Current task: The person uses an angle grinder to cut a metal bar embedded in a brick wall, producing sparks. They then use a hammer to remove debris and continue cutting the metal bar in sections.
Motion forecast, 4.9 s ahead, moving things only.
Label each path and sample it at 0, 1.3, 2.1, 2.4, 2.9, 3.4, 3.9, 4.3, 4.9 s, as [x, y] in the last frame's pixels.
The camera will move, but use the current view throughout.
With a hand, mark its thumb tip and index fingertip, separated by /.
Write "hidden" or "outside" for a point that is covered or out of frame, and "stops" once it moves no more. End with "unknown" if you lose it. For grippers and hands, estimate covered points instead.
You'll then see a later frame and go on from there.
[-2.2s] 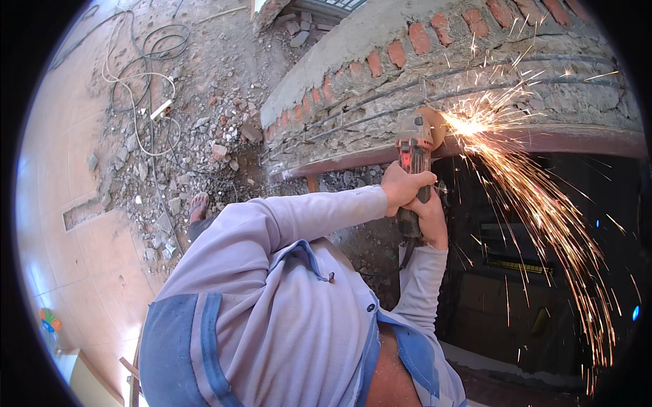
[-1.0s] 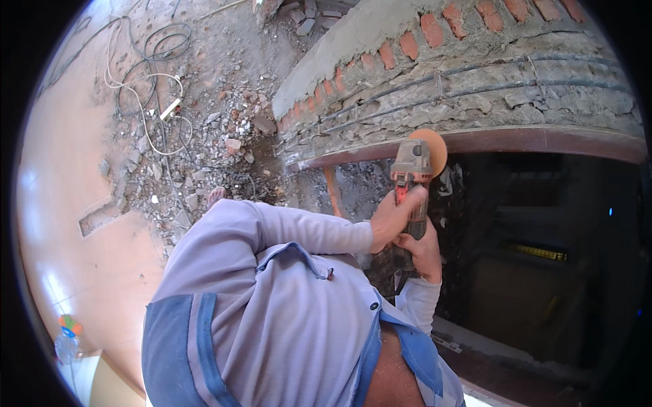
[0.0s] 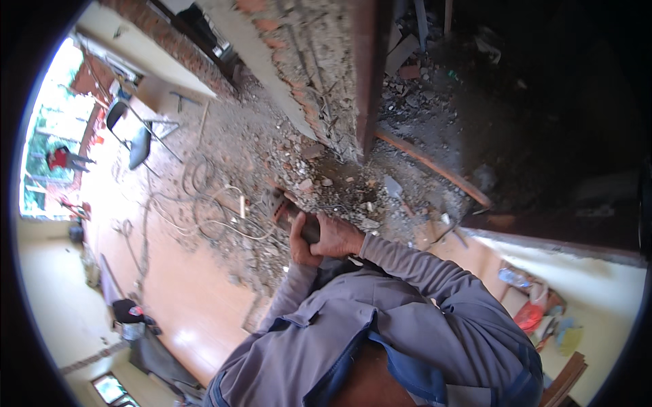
angle grinder with orange disc: [295, 217] [271, 288] [285, 237] [275, 230] [269, 227] [265, 223] [255, 219] [256, 251] [252, 308]
wooden-handled hammer: hidden [421, 233] [409, 58] hidden [463, 28] [388, 119] [418, 159] [411, 234] [418, 234]
left hand: [295, 215]/[309, 213] [267, 287]/[276, 291] [277, 229]/[284, 229] [262, 221]/[270, 219] [258, 219]/[265, 218] [251, 216]/[259, 215] [246, 210]/[254, 210] [241, 243]/[253, 241] [237, 299]/[248, 294]
right hand: [313, 250]/[322, 218] [416, 233]/[420, 235] [401, 91]/[407, 83] unknown

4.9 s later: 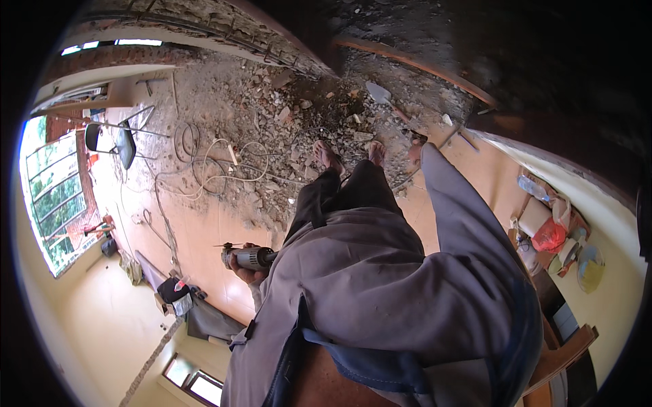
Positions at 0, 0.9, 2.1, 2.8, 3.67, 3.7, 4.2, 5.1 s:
angle grinder with orange disc: [249, 258] [263, 237] [261, 197] [322, 119] [330, 91] [329, 90] [325, 93] [326, 78]
wooden-handled hammer: [418, 140] [405, 133] [405, 133] [405, 133] hidden hidden hidden hidden
left hand: [231, 255]/[243, 246] [248, 237]/[258, 228] [255, 199]/[261, 185] [326, 121]/[328, 115] [318, 101]/[332, 83] [317, 101]/[331, 83] [313, 102]/[323, 88] [330, 78]/[334, 75]
right hand: [409, 150]/[410, 152] [360, 164]/[369, 164] [360, 246]/[368, 246] [344, 136]/[340, 109] [347, 108]/[343, 83] [346, 108]/[342, 83] [342, 110]/[335, 89] [343, 96]/[341, 80]

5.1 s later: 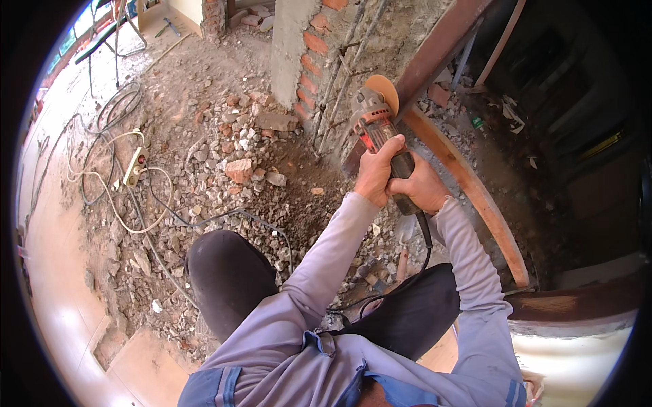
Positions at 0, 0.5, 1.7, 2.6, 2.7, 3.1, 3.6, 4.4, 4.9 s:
angle grinder with orange disc: [383, 137] [389, 127] [393, 123] stops
left hand: [398, 138]/[399, 142] [401, 125]/[403, 129] [403, 121]/[406, 126] [404, 118]/[406, 124] stops
right hand: [388, 188]/[393, 162] [393, 172]/[400, 149] [399, 168]/[402, 147] [400, 166]/[403, 144] [400, 166]/[404, 144] [398, 164]/[403, 146] stops

